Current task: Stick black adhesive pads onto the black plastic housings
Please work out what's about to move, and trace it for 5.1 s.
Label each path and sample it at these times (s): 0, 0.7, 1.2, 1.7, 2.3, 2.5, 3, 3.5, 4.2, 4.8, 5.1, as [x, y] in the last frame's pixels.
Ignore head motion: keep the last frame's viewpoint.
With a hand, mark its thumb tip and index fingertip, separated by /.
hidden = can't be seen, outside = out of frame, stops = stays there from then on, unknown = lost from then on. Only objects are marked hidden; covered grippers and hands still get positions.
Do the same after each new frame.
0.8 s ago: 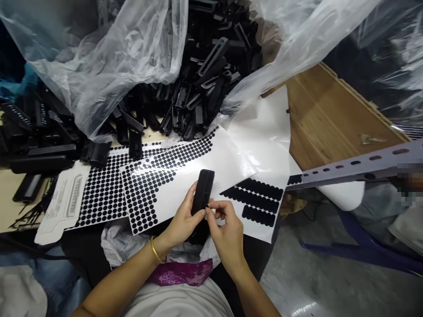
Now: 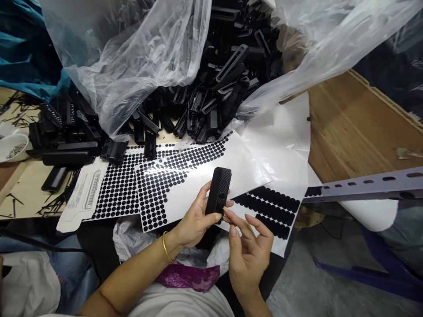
black plastic housing: [150, 145] [150, 145] [150, 145] [155, 149] [175, 184] [191, 195] [194, 195] [220, 210] [215, 207] [211, 205] [210, 205]
left hand: [226, 213]/[217, 180] [223, 213]/[216, 182] [190, 192]/[194, 181] [151, 151]/[154, 156] [171, 176]/[173, 182] [187, 187]/[188, 192] [191, 190]/[192, 196] [217, 201]/[218, 207] [214, 209]/[216, 198] [210, 208]/[212, 197] [210, 206]/[211, 197]
right hand: [231, 228]/[242, 218] [222, 201]/[229, 188] [225, 198]/[224, 195] [167, 199]/[165, 203] [185, 189]/[185, 193] [197, 190]/[197, 195] [200, 196]/[200, 200] [258, 219]/[260, 216] [224, 215]/[231, 215] [214, 214]/[220, 214] [215, 214]/[219, 216]

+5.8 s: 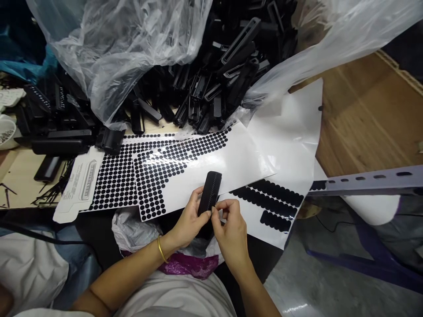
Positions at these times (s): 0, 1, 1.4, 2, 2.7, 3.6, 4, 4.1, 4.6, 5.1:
black plastic housing: hidden hidden [187, 104] [174, 154] [197, 189] [238, 205] [236, 203] [235, 204] [225, 203] [227, 203]
black oblong adhesive pad: hidden hidden hidden hidden hidden [266, 215] [257, 220] [247, 221] hidden hidden
left hand: [216, 208]/[210, 186] [200, 129]/[192, 110] [182, 120]/[185, 103] [173, 151]/[174, 159] [197, 184]/[199, 185] [241, 198]/[233, 204] [238, 197]/[234, 202] [236, 200]/[235, 201] [223, 204]/[227, 198] [226, 204]/[229, 198]
right hand: [215, 208]/[216, 209] [225, 199]/[222, 197] [202, 191]/[198, 192] [171, 183]/[171, 187] [203, 186]/[202, 190] [261, 214]/[263, 209] [260, 215]/[260, 220] [253, 215]/[253, 220] [227, 212]/[230, 216] [227, 211]/[229, 215]

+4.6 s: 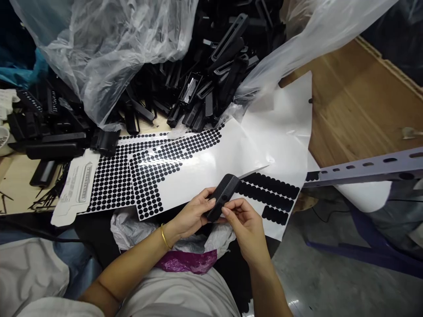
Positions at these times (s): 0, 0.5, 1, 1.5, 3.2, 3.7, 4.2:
translucent plastic bag: [112, 44] [112, 44] [112, 44] [112, 44] outside outside hidden
left hand: [219, 198]/[223, 193] [222, 198]/[225, 192] [225, 212]/[225, 190] [218, 214]/[225, 186] [101, 74]/[84, 65] [152, 49]/[145, 56] unknown
right hand: [223, 205]/[226, 209] [223, 205]/[226, 209] [224, 204]/[225, 208] [224, 202]/[225, 204] [201, 172]/[203, 161] stops

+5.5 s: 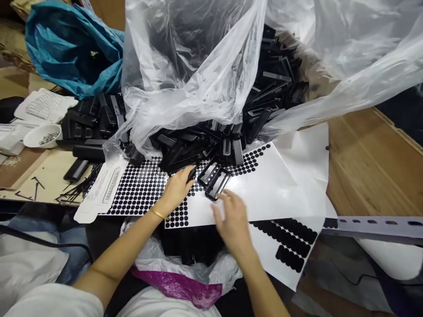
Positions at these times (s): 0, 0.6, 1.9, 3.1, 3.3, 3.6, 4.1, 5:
black plastic housing: [190, 176] [180, 169] [199, 220] [222, 241] [222, 241] [224, 239] [207, 241] [203, 241]
black oblong adhesive pad: hidden hidden [278, 252] [278, 252] [280, 253] [268, 251] [225, 230] hidden
left hand: [192, 181]/[195, 168] [184, 174]/[181, 178] [202, 202]/[203, 208] [233, 225]/[222, 233] [233, 225]/[223, 232] [232, 222]/[228, 227] [222, 223]/[217, 226] [217, 230]/[213, 227]
right hand: [220, 202]/[220, 192] [206, 192]/[205, 183] [205, 216]/[205, 222] [274, 250]/[278, 243] [276, 248]/[278, 248] [270, 249]/[274, 251] [226, 231]/[233, 227] [220, 228]/[224, 228]

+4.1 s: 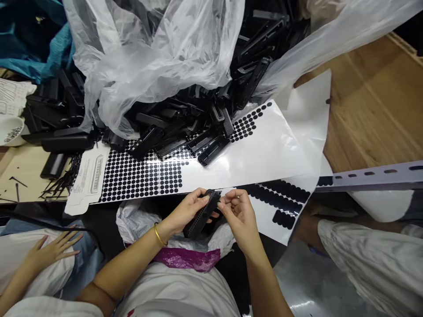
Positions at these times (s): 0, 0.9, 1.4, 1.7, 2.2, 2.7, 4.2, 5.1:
black plastic housing: [202, 214] [199, 214] [193, 213] hidden hidden hidden hidden hidden
black plastic housing: [213, 150] [213, 150] [213, 150] [213, 150] [180, 161] [173, 174] [206, 196] [211, 213]
black oblong adhesive pad: hidden hidden hidden hidden hidden [279, 218] [283, 218] [224, 198]
left hand: [215, 195]/[212, 199] [211, 202]/[208, 200] [207, 203]/[203, 201] [211, 172]/[210, 168] [179, 152]/[178, 162] [171, 166]/[173, 173] [206, 186]/[206, 192] [214, 201]/[216, 198]
right hand: [219, 202]/[227, 197] [215, 200]/[218, 200] [234, 191]/[236, 184] [225, 191]/[222, 192] [183, 185]/[182, 186] [183, 186]/[184, 190] [277, 212]/[281, 211] [228, 195]/[230, 200]

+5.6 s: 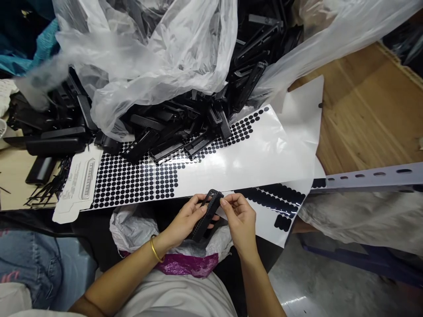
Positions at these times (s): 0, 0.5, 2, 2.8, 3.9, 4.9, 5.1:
black plastic housing: [199, 144] [199, 144] [201, 141] [189, 187] [204, 197] [203, 214] [201, 214]
black oblong adhesive pad: hidden hidden [278, 222] [278, 222] [283, 222] [223, 209] [219, 201]
left hand: [210, 204]/[211, 200] [212, 206]/[210, 198] [199, 147]/[196, 151] [189, 179]/[190, 183] [208, 192]/[206, 193] [211, 197]/[212, 201] [209, 196]/[210, 199]
right hand: [221, 197]/[223, 202] [215, 197]/[216, 202] [182, 190]/[178, 190] [195, 183]/[195, 189] [279, 217]/[280, 215] [229, 202]/[236, 200] [221, 200]/[227, 199]

